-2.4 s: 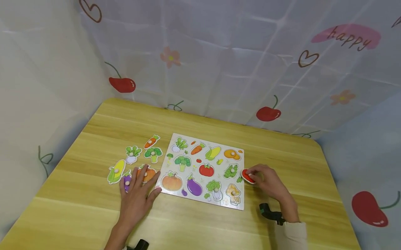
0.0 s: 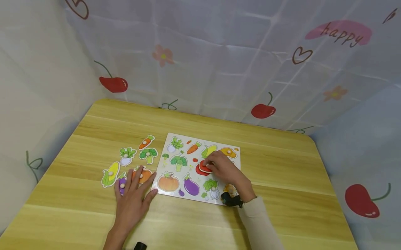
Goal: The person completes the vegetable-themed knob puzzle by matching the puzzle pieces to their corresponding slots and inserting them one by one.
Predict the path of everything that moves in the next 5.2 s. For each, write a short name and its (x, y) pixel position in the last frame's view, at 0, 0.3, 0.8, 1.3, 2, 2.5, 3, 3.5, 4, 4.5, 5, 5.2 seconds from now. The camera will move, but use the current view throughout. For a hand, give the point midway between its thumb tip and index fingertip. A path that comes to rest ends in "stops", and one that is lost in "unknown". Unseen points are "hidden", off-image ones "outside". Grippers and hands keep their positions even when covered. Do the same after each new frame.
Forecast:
orange pumpkin puzzle piece: (144, 176) (144, 176) (144, 176) (144, 176) (144, 176) (144, 176) (143, 176) (143, 176) (143, 176) (145, 176) (157, 179) (162, 179)
right hand: (207, 167) (204, 169) (203, 171) (210, 167) (240, 169) (242, 174) stops

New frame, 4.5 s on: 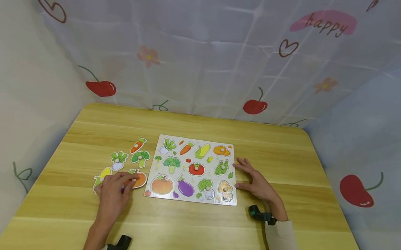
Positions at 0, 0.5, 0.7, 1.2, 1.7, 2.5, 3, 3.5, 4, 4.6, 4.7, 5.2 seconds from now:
orange pumpkin puzzle piece: (137, 180) (149, 182) (154, 182) (161, 183) stops
left hand: (139, 180) (152, 182) (156, 182) (164, 183) (165, 186) (160, 184) (146, 178) (131, 184) (125, 191) (121, 192) stops

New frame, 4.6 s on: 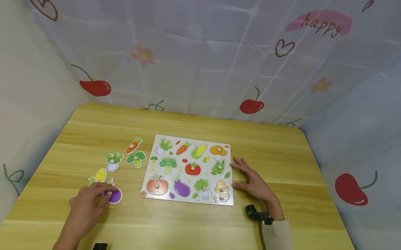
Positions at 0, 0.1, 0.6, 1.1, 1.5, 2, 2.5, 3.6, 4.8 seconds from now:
purple eggplant puzzle piece: (113, 194) (113, 194) (113, 194) (121, 190) (135, 187) (160, 188) (175, 187) (182, 188) (180, 187)
left hand: (116, 193) (115, 193) (114, 194) (123, 191) (137, 190) (162, 190) (177, 189) (185, 190) (166, 175)

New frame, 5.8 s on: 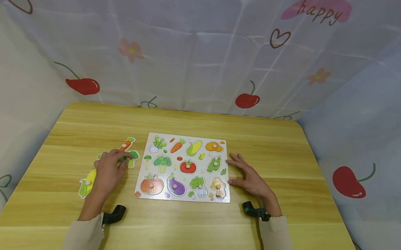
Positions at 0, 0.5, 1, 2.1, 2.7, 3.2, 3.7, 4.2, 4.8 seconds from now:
green broccoli puzzle piece: (131, 157) (131, 157) (138, 159) (163, 162) stops
left hand: (132, 159) (131, 159) (139, 161) (164, 164) (166, 165) (165, 164) (147, 159) (123, 155) (109, 163)

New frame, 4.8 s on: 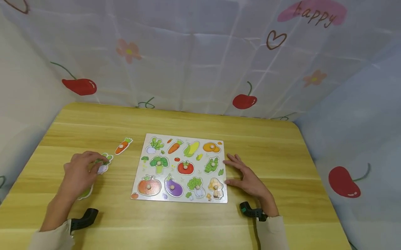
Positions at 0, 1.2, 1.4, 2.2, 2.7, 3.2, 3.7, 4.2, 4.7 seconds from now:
white radish puzzle piece with green leaves: (103, 163) (103, 163) (104, 163) (104, 163) (104, 161) (113, 156) (128, 152) (143, 149) (154, 145)
left hand: (106, 163) (107, 164) (107, 164) (105, 164) (105, 163) (113, 158) (129, 154) (144, 150) (154, 146)

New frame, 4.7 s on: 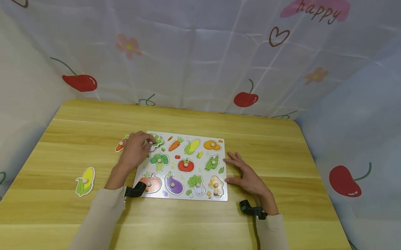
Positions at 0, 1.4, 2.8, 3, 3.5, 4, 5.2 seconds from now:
orange carrot puzzle piece: (121, 144) (121, 144) (125, 143) (125, 143) (132, 139) (146, 135) (174, 140)
left hand: (154, 143) (156, 144) (127, 146) (127, 145) (132, 142) (147, 139) (176, 143)

